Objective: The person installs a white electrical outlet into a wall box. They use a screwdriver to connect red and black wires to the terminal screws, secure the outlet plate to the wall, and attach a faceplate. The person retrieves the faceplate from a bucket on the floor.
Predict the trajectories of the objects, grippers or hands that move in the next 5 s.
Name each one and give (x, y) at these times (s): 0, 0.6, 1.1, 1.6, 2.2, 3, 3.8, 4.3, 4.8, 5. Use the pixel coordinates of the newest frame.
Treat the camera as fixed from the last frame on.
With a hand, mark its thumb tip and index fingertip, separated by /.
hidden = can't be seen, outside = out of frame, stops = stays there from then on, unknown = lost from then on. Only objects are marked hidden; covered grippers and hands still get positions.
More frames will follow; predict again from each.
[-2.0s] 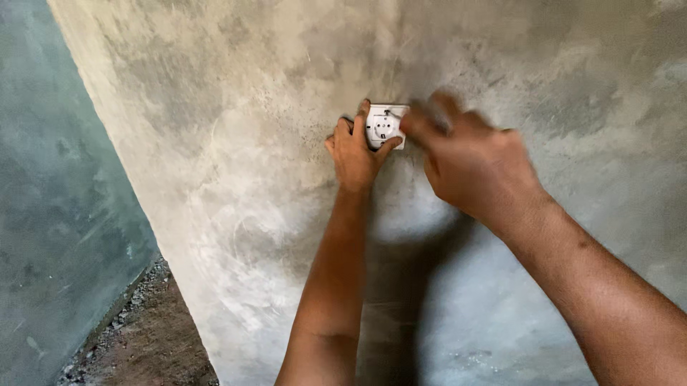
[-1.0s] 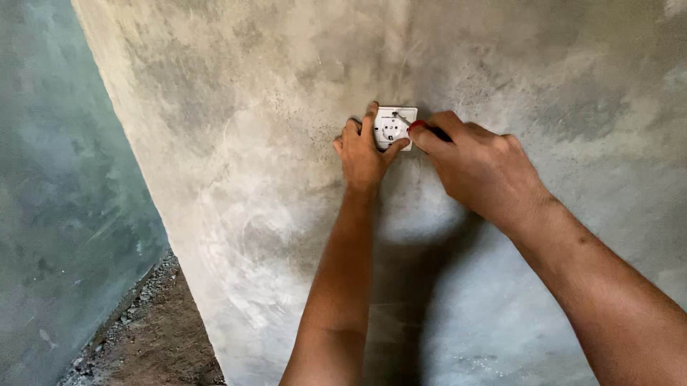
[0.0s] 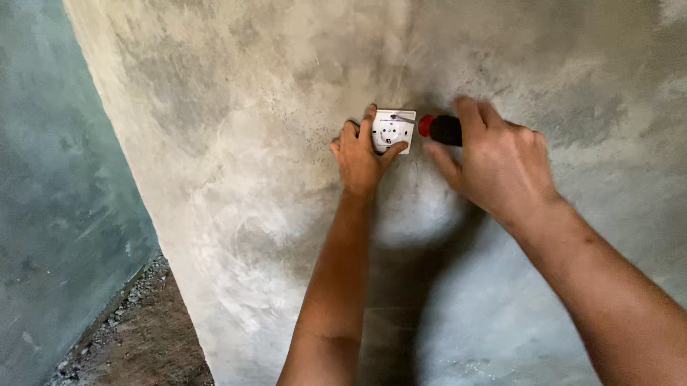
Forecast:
red and black screwdriver: (428, 125) (422, 127) (420, 124) (412, 131) (419, 126) (406, 138) (426, 287) (461, 274) (474, 222) (466, 207)
long dark screw: hidden hidden hidden hidden hidden hidden hidden hidden (432, 222) (424, 208)
left hand: (406, 148)/(370, 107) (406, 149)/(370, 107) (406, 152)/(373, 107) (406, 150)/(373, 106) (406, 152)/(373, 107) (402, 151)/(372, 108) (394, 286)/(407, 278) (434, 263)/(423, 248) (392, 164)/(401, 111) (391, 166)/(398, 116)
right hand: (436, 151)/(458, 115) (420, 142)/(447, 125) (431, 151)/(443, 115) (417, 151)/(420, 139) (421, 142)/(448, 119) (408, 170)/(421, 151) (410, 305)/(404, 309) (436, 280)/(434, 281) (444, 228)/(446, 229) (436, 215)/(439, 215)

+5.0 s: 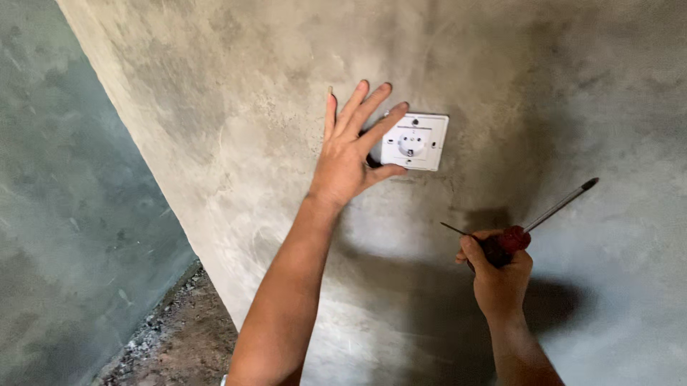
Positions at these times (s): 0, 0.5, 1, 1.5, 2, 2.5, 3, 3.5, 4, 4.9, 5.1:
red and black screwdriver: (517, 237) (505, 215) (491, 208) (460, 210) (422, 181) (385, 182) (439, 186) (414, 181) (386, 187) (384, 201) (380, 201)
long dark screw: (454, 228) (441, 210) (434, 192) (429, 181) (408, 165) (400, 163) (402, 165) (403, 167) (401, 162) hidden hidden
left hand: (400, 177)/(406, 110) (404, 178)/(405, 112) (405, 178)/(406, 113) (402, 177)/(407, 113) (395, 172)/(401, 112) (400, 174)/(395, 107) (398, 180)/(397, 117) (397, 179)/(399, 115) (400, 177)/(398, 113) (394, 176)/(391, 172) (394, 175)/(391, 169)
right hand: (469, 241)/(474, 241) (456, 221)/(463, 221) (447, 202)/(452, 206) (436, 193)/(447, 190) (412, 181)/(424, 171) (389, 181)/(402, 173) (424, 183)/(436, 174) (407, 184)/(419, 172) (395, 182)/(405, 177) (400, 196)/(393, 177) (397, 195)/(393, 178)

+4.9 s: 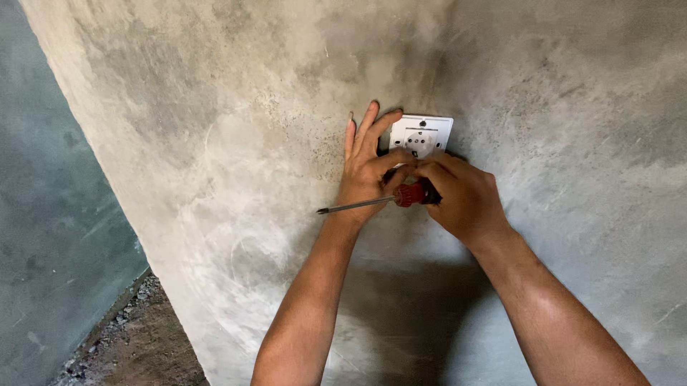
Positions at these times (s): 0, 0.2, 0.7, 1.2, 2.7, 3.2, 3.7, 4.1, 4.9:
red and black screwdriver: (405, 195) (401, 196) (399, 193) (453, 169) (432, 228) (430, 223) (439, 218) (428, 227) (426, 222)
long dark screw: hidden hidden hidden (414, 167) (413, 169) (412, 168) (404, 177) stops
left hand: (410, 171)/(410, 167) (411, 170)/(410, 164) (412, 166)/(411, 163) (410, 168)/(408, 163) (409, 166)/(407, 161) (409, 163)/(407, 158) (410, 164)/(402, 116) stops
right hand: (419, 190)/(416, 172) (415, 190)/(416, 173) (413, 189)/(417, 172) (450, 189)/(479, 160) (433, 276)/(428, 262) (450, 272)/(430, 251) (435, 256)/(448, 230) (440, 273)/(426, 248) (435, 271)/(424, 253)

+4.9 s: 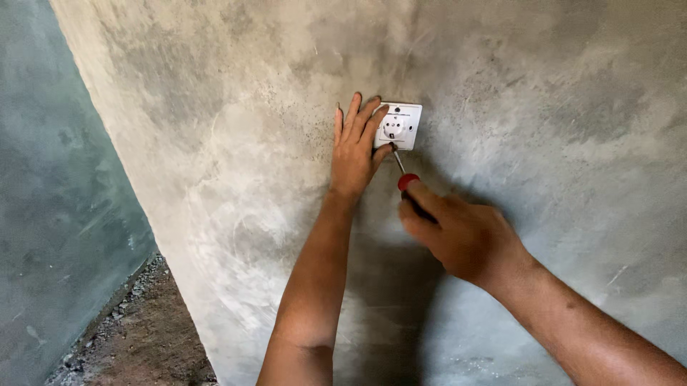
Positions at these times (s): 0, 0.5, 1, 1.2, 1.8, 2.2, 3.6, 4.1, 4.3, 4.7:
red and black screwdriver: (409, 183) (412, 171) (411, 176) (415, 176) (409, 172) (419, 173) (410, 173) (404, 178) (415, 170) (412, 175)
right hand: (419, 222)/(409, 207) (412, 204)/(424, 179) (420, 213)/(417, 189) (415, 210)/(428, 183) (420, 207)/(424, 188) (414, 205)/(428, 180) (412, 210)/(428, 186) (410, 208)/(414, 192) (418, 204)/(433, 182) (417, 211)/(423, 190)

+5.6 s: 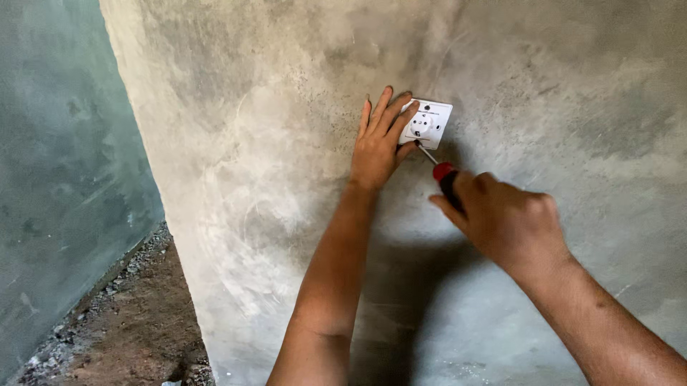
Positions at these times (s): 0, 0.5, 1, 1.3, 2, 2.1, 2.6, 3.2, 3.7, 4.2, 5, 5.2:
red and black screwdriver: (443, 172) (441, 167) (440, 174) (440, 170) (436, 177) (439, 175) (464, 179) (432, 173) (433, 174) (423, 180) (428, 181) (434, 177)
long dark screw: (418, 143) (418, 144) (416, 145) (418, 145) (422, 148) (424, 149) (469, 142) (478, 146) (493, 155) (470, 154) (471, 155) (494, 157)
left hand: (415, 149)/(416, 106) (415, 148)/(417, 106) (415, 149)/(418, 105) (416, 149)/(418, 105) (418, 154)/(419, 107) (416, 161)/(418, 111) (479, 205)/(448, 185) (461, 192)/(434, 192) (471, 209)/(470, 176) (457, 202)/(422, 192) (460, 194)/(435, 201) (475, 214)/(480, 178)
right hand: (443, 209)/(461, 186) (447, 194)/(459, 169) (442, 208)/(458, 183) (454, 203)/(456, 176) (436, 208)/(445, 186) (427, 203)/(448, 181) (455, 188)/(472, 162) (421, 159)/(412, 162) (414, 157)/(407, 157) stops

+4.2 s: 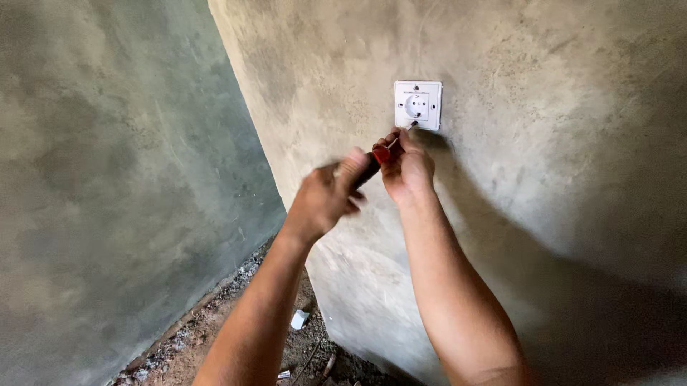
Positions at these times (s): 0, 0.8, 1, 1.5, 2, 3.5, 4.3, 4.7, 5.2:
long dark screw: (414, 123) (417, 124) (412, 123) (416, 124) (420, 124) (407, 123) (407, 126) stops
left hand: (371, 175)/(348, 164) (376, 166)/(370, 174) (376, 186)/(372, 146) (382, 179)/(357, 152) (378, 166)/(375, 168) (378, 183)/(363, 167) (380, 189)/(361, 170) (386, 190)/(365, 182) (378, 197)/(361, 162)
right hand: (407, 130)/(396, 132) (415, 129)/(404, 130) (414, 130)/(403, 129) (418, 128)/(405, 128) (421, 127)/(408, 125) (422, 130)/(420, 83) (424, 134)/(421, 86) (429, 137)/(430, 83) (430, 136)/(428, 85)

